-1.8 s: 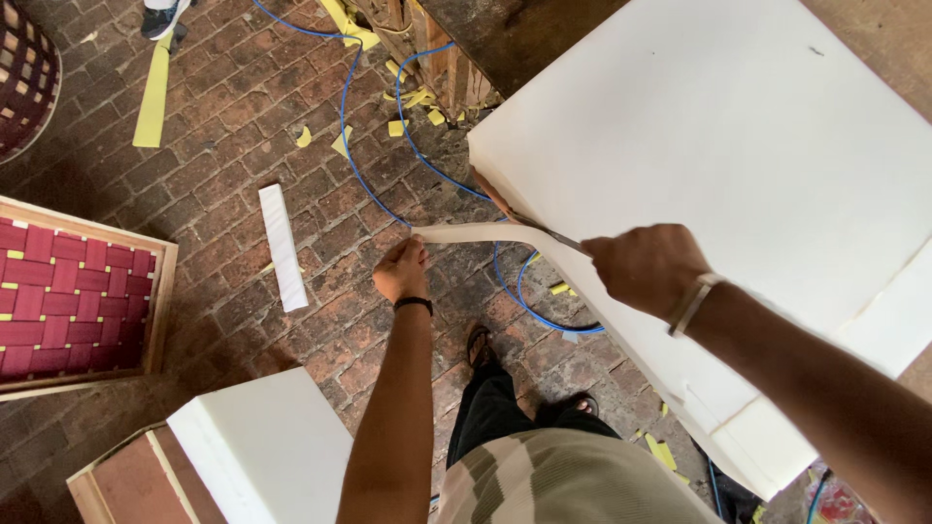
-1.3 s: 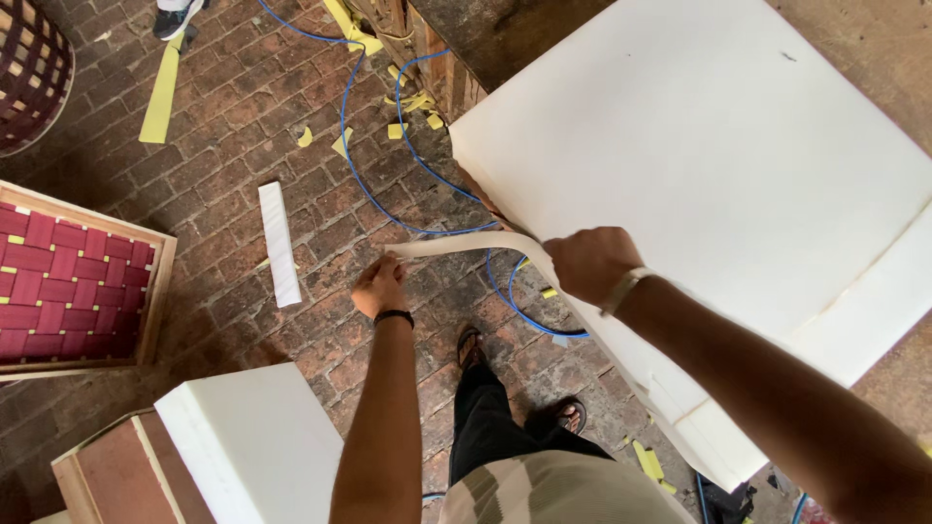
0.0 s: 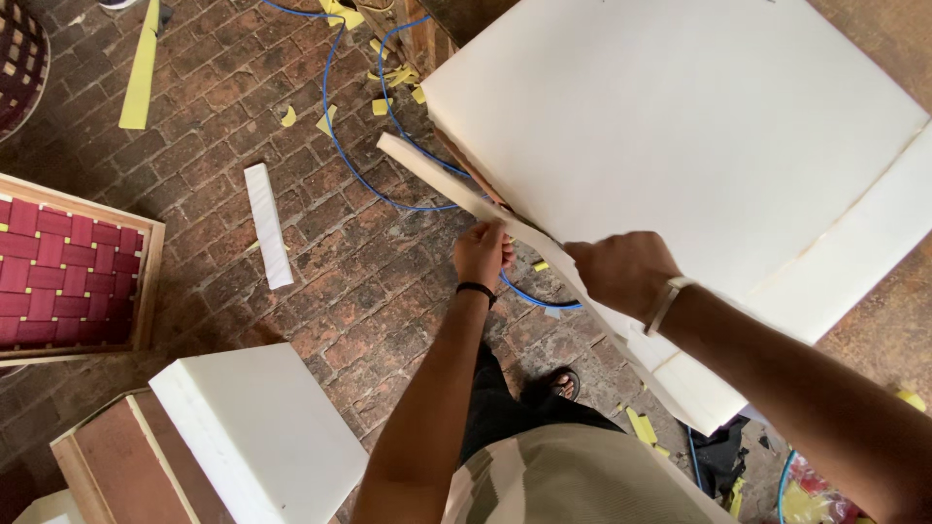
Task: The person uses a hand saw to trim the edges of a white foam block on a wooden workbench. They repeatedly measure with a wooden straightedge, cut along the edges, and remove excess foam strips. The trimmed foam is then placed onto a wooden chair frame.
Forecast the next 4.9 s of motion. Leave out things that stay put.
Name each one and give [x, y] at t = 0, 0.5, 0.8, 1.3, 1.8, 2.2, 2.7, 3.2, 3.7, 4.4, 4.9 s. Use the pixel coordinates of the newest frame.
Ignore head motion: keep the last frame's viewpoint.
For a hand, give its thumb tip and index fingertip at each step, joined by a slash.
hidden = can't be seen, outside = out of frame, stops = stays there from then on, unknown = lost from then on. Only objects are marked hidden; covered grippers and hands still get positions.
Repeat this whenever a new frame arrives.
metal hand saw blade: [539, 230] [543, 234] [582, 253] [577, 250] [583, 256] [608, 262] [615, 267] [597, 255] [620, 279] [640, 295] [657, 296]
trimmed white foam strip: [502, 218] [512, 240] [517, 244] [522, 252] [521, 256] [523, 253] [543, 240] [570, 265] [579, 277] [583, 283] [588, 285]
left hand: [502, 217]/[500, 239] [488, 238]/[497, 254] [483, 241]/[494, 258] [476, 248]/[490, 264] [471, 250]/[484, 265] [464, 250]/[477, 263] [533, 242]/[538, 272] [595, 278]/[593, 289] [604, 290]/[600, 304] [595, 298]/[598, 306] [591, 300]/[593, 308]
right hand: [576, 257]/[563, 241] [594, 265]/[585, 248] [639, 295]/[625, 271] [621, 279]/[607, 263] [637, 286]/[620, 269] [657, 306]/[642, 277] [658, 305]/[640, 284] [648, 301]/[636, 274] [681, 321]/[664, 285] [696, 350]/[681, 316] [701, 337]/[689, 315]

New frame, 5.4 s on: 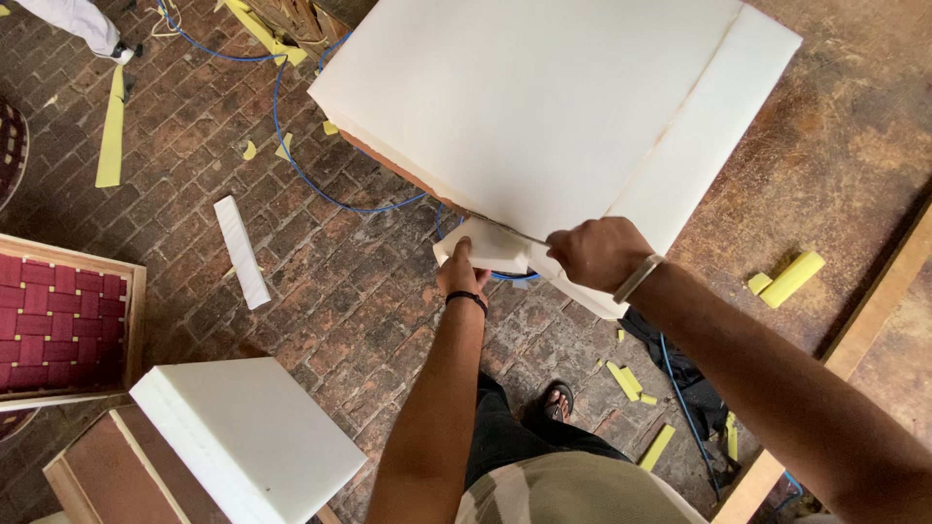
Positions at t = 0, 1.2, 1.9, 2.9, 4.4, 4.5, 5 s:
metal hand saw blade: [513, 230] [589, 260] [552, 253] [557, 253] [554, 249] [582, 262] [597, 274]
trimmed white foam strip: [495, 247] [518, 244] [512, 250] [506, 249] [510, 254] stops
left hand: [464, 242]/[471, 252] [540, 257]/[539, 262] [534, 257]/[514, 248] [528, 261]/[514, 256] [510, 269]/[496, 267] [507, 269]/[493, 267] [500, 271]/[486, 268]
right hand: [550, 252]/[556, 246] [678, 328]/[671, 307] [619, 294]/[606, 270] [623, 297]/[601, 271] [619, 292]/[587, 260] [657, 305]/[629, 279] [682, 335]/[663, 313]

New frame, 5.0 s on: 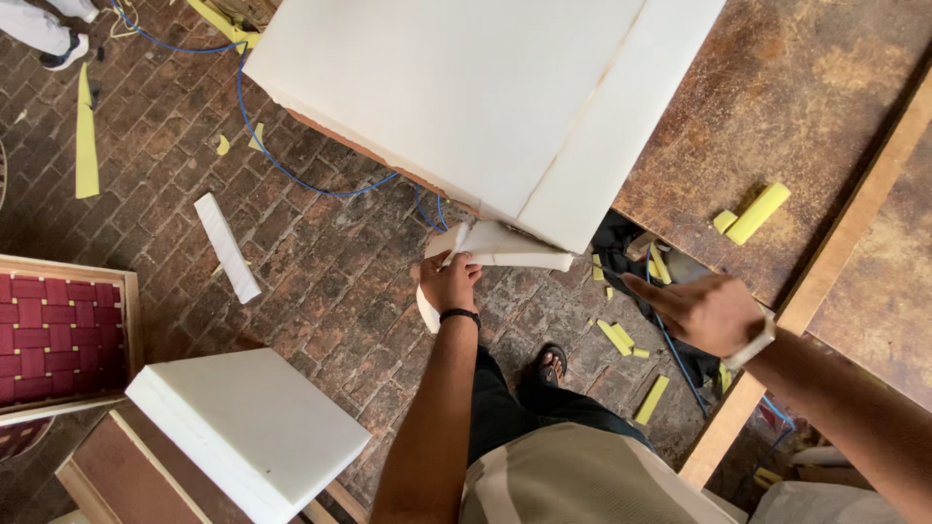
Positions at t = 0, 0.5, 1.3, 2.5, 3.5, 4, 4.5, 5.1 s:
metal hand saw blade: [553, 246] [564, 252] [573, 249] [495, 286] [627, 458] [661, 522] [614, 168] [721, 48]
large white foam block on wooden base: [481, 76] [481, 76] [481, 76] [481, 76] [481, 76] [481, 76] outside outside
trimmed white foam strip: [473, 240] [475, 246] [472, 260] [439, 271] [553, 399] [584, 471] [551, 425] [551, 425]
left hand: [463, 255]/[450, 253] [460, 258]/[447, 256] [447, 267]/[432, 265] [427, 260]/[436, 239] [492, 408]/[522, 420] [489, 187]/[504, 171] [461, 141]/[507, 76] [542, 116]/[573, 35]
right hand: [643, 298]/[621, 278] [648, 297]/[624, 276] [632, 287]/[612, 261] [510, 354]/[517, 340] [535, 429]/[536, 443] outside [528, 198]/[579, 226] [638, 105]/[697, 124]

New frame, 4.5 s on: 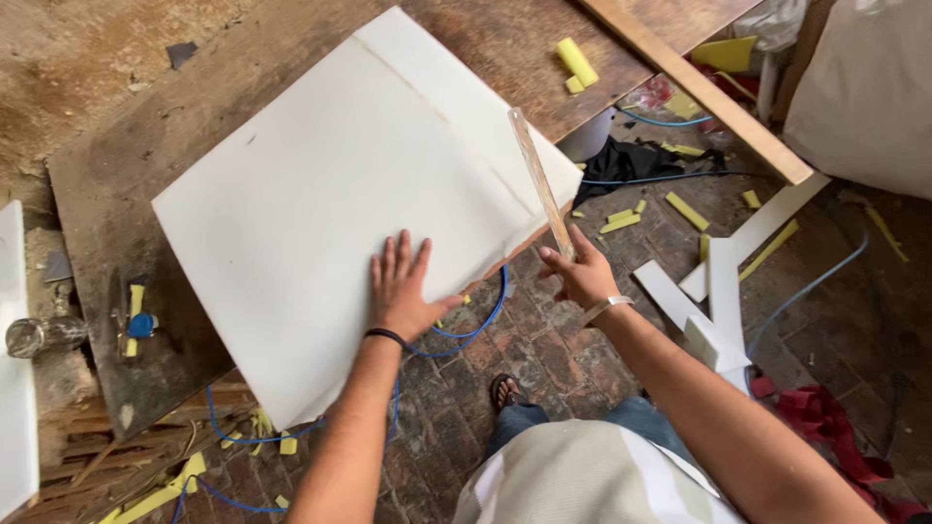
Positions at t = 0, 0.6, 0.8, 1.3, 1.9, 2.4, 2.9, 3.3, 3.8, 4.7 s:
metal hand saw blade: [542, 182] [467, 96] [465, 57] [514, 100] [549, 62] [527, 31] [515, 49] [535, 20] [519, 40] [483, 83]
large white foam block on wooden base: [364, 211] [332, 180] [334, 159] [334, 117] [333, 96] [331, 66] [332, 81] [333, 78] [338, 86] [313, 164]
left hand: [457, 299]/[424, 240] [465, 226]/[419, 180] [469, 192]/[423, 149] [469, 98]/[464, 65] [479, 93]/[473, 58] [480, 94]/[474, 58] [480, 98]/[472, 60] [474, 96]/[467, 58] [468, 103]/[466, 65] [356, 201]/[317, 168]
right hand: [542, 252]/[570, 225] [481, 158]/[507, 128] [469, 118]/[494, 96] [511, 164]/[513, 160] [521, 107]/[517, 121] [517, 92]/[499, 98] [498, 101]/[508, 111] [517, 74]/[521, 89] [508, 69]/[522, 85] [344, 178]/[346, 138]

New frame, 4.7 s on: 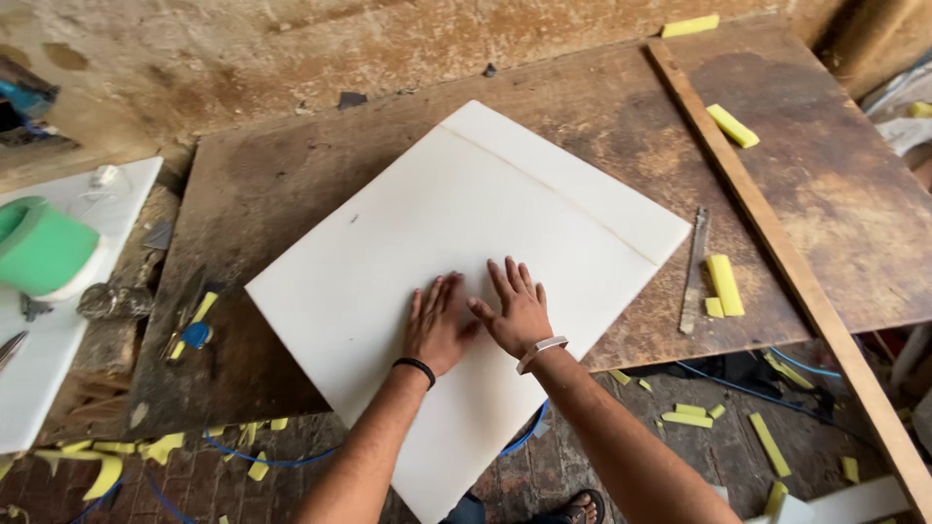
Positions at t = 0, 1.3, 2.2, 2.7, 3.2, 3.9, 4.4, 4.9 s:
large white foam block on wooden base: [459, 284] [387, 279] hidden hidden hidden hidden hidden hidden
left hand: [478, 324]/[458, 277] [482, 500]/[501, 454] outside outside outside outside outside outside
right hand: [478, 303]/[498, 264] outside outside outside outside outside outside outside

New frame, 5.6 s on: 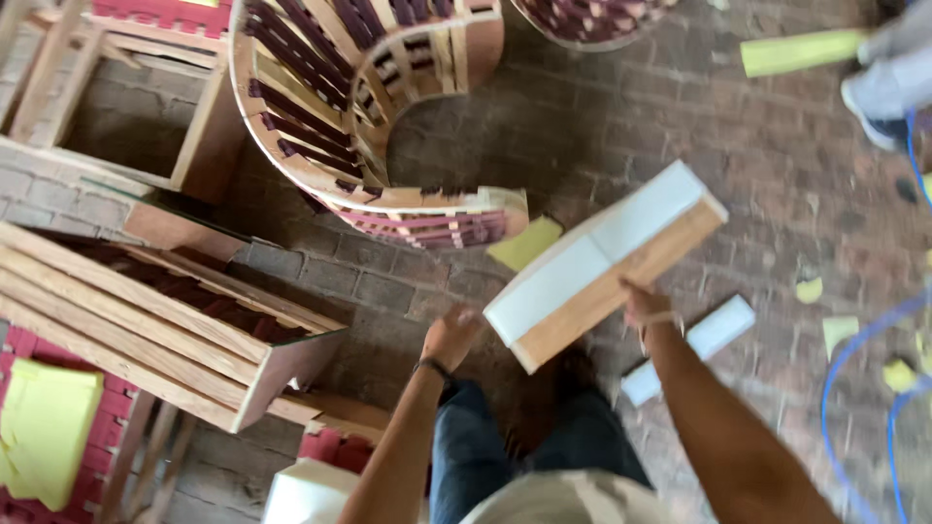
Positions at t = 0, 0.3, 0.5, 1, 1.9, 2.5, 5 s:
wooden seat frame with red webbing and white foam: [609, 269] [565, 257] [532, 226] [173, 150] outside outside hidden
left hand: [481, 322]/[474, 311] [438, 329]/[427, 321] [399, 337]/[388, 332] [65, 306]/[46, 314] outside outside unknown
right hand: [620, 277]/[626, 289] [574, 259]/[567, 275] [536, 229]/[528, 233] [109, 106]/[140, 94] outside outside [212, 129]/[218, 122]

